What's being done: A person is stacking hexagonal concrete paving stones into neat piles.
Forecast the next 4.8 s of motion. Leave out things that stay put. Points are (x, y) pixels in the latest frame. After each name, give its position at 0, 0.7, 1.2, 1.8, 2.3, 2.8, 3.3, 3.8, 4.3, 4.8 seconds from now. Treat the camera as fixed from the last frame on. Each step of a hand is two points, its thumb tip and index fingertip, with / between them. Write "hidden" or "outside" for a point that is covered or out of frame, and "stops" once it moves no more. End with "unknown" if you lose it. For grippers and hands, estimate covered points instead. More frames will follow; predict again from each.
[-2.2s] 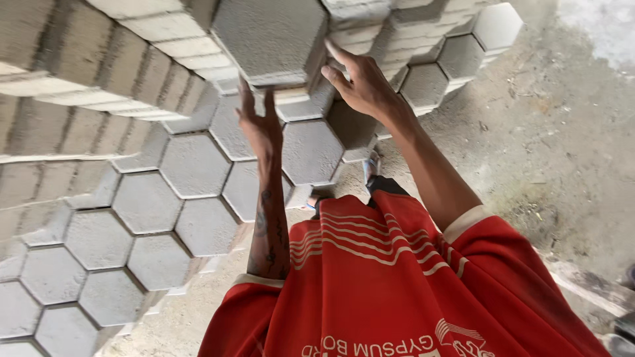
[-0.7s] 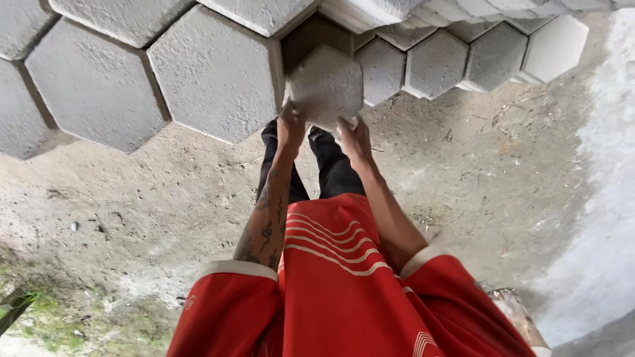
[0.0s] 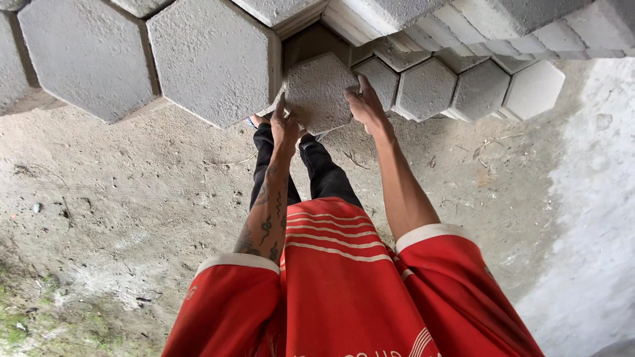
rough gray hexagonal paving stone: (320, 92) (336, 162) hidden hidden hidden hidden hidden hidden hidden hidden
gray hexagonal paving stone: (314, 42) (314, 42) (314, 42) (314, 42) (314, 42) (314, 42) (314, 42) (314, 42) (314, 42) (318, 86)
left hand: (293, 108)/(282, 92) (292, 171)/(267, 131) unknown
right hand: (345, 91)/(354, 73) (379, 173)/(403, 147) unknown

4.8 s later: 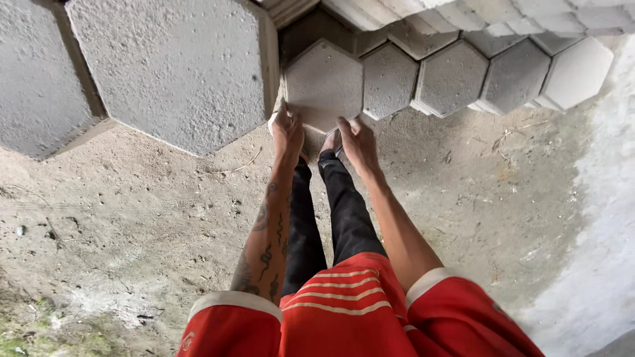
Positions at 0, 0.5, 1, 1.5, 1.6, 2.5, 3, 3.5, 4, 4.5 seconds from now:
gray hexagonal paving stone: (323, 85) (324, 86) (346, 165) hidden hidden hidden hidden hidden hidden hidden
left hand: (296, 110)/(288, 99) (302, 112)/(284, 102) (298, 174)/(293, 159) unknown
right hand: (339, 113)/(349, 115) (352, 72)/(351, 63) (385, 167)/(394, 148) unknown

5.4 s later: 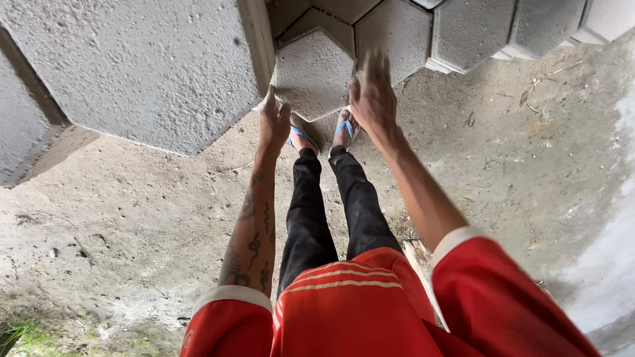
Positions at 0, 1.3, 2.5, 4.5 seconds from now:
left hand: (285, 107)/(283, 89) (293, 108)/(268, 85) unknown
right hand: (350, 77)/(369, 53) (333, 62)/(351, 46) unknown

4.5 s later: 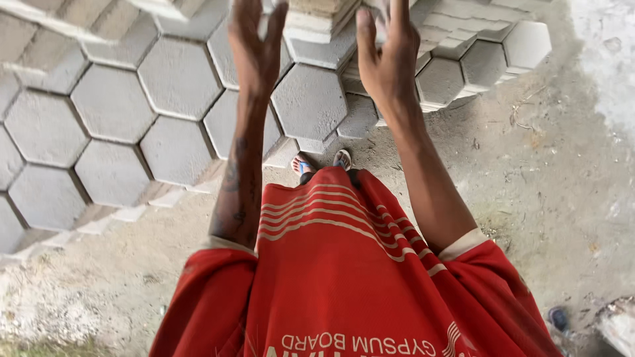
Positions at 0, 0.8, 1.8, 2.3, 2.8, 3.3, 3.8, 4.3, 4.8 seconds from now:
smooth gray hexagonal paving stone: (309, 101) (308, 108) (319, 133) (317, 132) (291, 103) (218, 60) (219, 54) (215, 10) (221, 17)
left hand: (285, 2)/outside (307, 144)/(292, 115) (308, 114)/(305, 91) (311, 101)/(307, 95) (276, 76)/(273, 66) (190, 50)/(190, 54) (183, 59)/(189, 71) (190, 40)/(197, 48) (199, 48)/(205, 54)
right hand: (363, 10)/outside (319, 120)/(332, 109) (335, 153)/(343, 153) (334, 153)/(344, 150) (299, 125)/(328, 125) (232, 56)/(263, 63) (247, 81)/(251, 100) (255, 34)/(250, 51) (257, 39)/(257, 60)

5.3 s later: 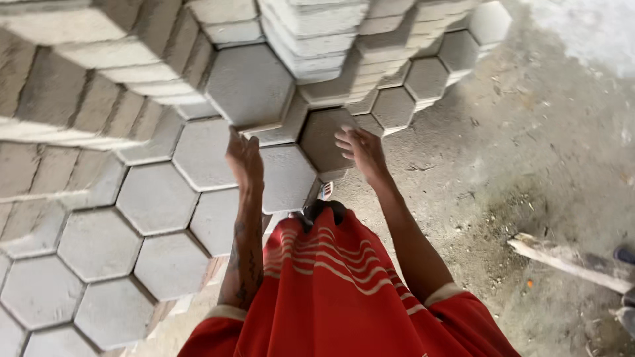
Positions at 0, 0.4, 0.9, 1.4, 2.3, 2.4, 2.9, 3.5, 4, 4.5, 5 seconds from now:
gray hexagonal paving stone: (325, 139) (325, 139) (333, 140) (347, 156) (356, 160) (362, 159) (348, 147) (260, 106) (248, 86) (238, 69) (261, 90)
left hand: (254, 141)/(233, 127) (314, 177)/(312, 169) (342, 192)/(340, 192) (332, 183)/(336, 184) (345, 185)/(327, 174) (348, 181)/(330, 173) (318, 173)/(300, 162) (227, 123)/(213, 116) (263, 135)/(211, 109) (250, 123)/(207, 101) (281, 152)/(262, 136)
right hand: (347, 132)/(342, 127) (374, 143)/(375, 138) (351, 122)/(357, 127) (381, 139)/(381, 136) (376, 149)/(375, 136) (387, 155)/(380, 144) (391, 148)/(379, 117) (293, 96)/(308, 84) (281, 127)/(289, 115) (268, 114)/(278, 90) (341, 133)/(334, 121)

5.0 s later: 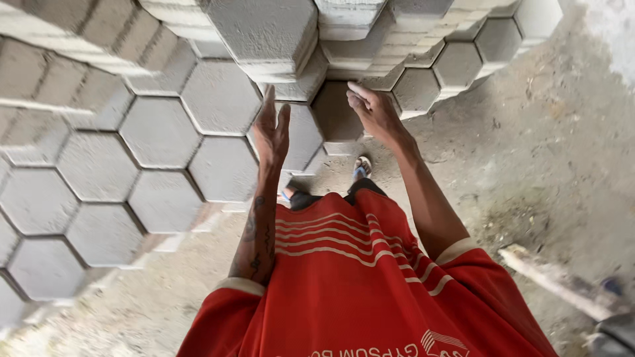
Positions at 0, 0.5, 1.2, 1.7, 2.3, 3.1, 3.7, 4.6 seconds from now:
gray hexagonal paving stone: (337, 111) (337, 111) (348, 114) (351, 123) (361, 124) (384, 154) (281, 26) outside
left hand: (285, 106)/(268, 85) (353, 155)/(351, 154) (341, 147)/(346, 153) (336, 147)/(346, 154) (342, 151)/(331, 152) (358, 173)/(340, 163) (234, 43)/(208, 36) (255, 39)/outside
right hand: (351, 96)/(346, 82) (393, 134)/(390, 128) (369, 128)/(373, 114) (370, 115)/(370, 105) (373, 118)/(373, 100) (403, 145)/(412, 131) (308, 34)/(341, 5) (262, 33)/outside

